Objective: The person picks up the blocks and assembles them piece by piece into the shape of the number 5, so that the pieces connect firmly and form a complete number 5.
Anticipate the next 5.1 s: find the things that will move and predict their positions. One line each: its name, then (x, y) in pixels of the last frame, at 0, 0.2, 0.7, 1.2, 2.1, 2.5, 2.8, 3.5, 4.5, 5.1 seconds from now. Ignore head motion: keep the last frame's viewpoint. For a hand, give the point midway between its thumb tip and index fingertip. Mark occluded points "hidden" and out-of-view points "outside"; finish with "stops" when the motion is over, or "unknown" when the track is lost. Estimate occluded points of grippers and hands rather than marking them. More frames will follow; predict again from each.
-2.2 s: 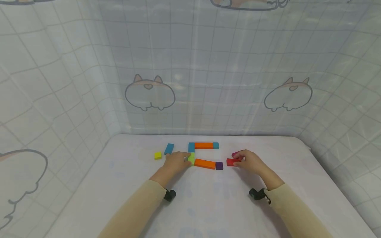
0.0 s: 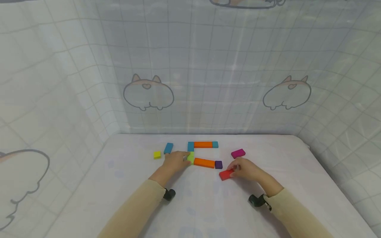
right hand: (224, 175) (222, 175) (220, 175) (221, 176) (215, 179) stops

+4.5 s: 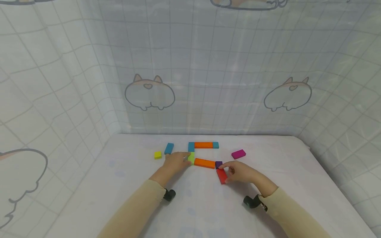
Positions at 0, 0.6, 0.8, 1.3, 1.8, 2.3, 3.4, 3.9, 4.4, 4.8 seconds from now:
right hand: (217, 177) (217, 176) (217, 177) (217, 177) (219, 174) (226, 163) (236, 153) (235, 156) stops

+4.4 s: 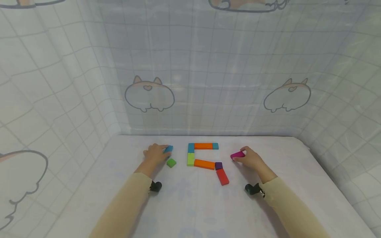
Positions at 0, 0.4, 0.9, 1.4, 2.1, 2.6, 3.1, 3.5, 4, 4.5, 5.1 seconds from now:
magenta rectangular block: (238, 156) (238, 159) (240, 166) (240, 174) (238, 183) (234, 190) (231, 192) (228, 193) (225, 194) stops
blue rectangular block: (168, 150) (167, 153) (165, 156) (164, 160) (164, 160) (163, 162) (163, 164) (165, 166) (166, 169) (167, 172) (170, 175)
left hand: (163, 150) (161, 153) (160, 158) (159, 162) (158, 162) (158, 163) (158, 165) (159, 168) (162, 172) (162, 175) (166, 179)
right hand: (234, 157) (235, 160) (237, 168) (237, 176) (234, 186) (229, 192) (226, 195) (223, 195) (221, 196) stops

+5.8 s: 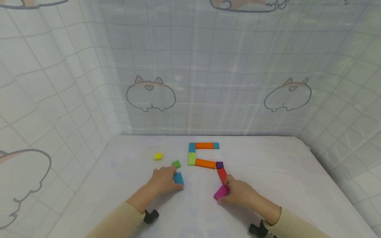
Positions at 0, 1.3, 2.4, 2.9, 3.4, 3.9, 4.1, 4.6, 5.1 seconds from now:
blue rectangular block: (179, 180) (188, 184) (195, 191) (200, 193) stops
left hand: (174, 183) (183, 186) (190, 193) (195, 195) stops

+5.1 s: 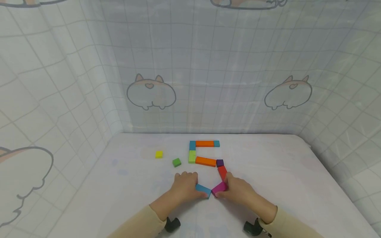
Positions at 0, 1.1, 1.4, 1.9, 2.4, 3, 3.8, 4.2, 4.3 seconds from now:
left hand: (197, 193) (195, 192) (195, 192) (195, 192) (195, 192) (193, 188) (182, 172) (178, 167) (178, 167)

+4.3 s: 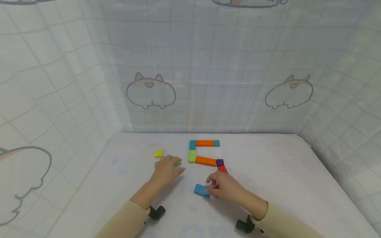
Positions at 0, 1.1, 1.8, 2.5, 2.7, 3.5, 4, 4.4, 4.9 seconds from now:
small green square block: (177, 163) (177, 161) (177, 163) (181, 168) (182, 170) (187, 178) (189, 181) stops
left hand: (178, 166) (172, 161) (173, 164) (177, 171) (178, 173) (183, 181) (185, 184) (186, 186) (187, 187)

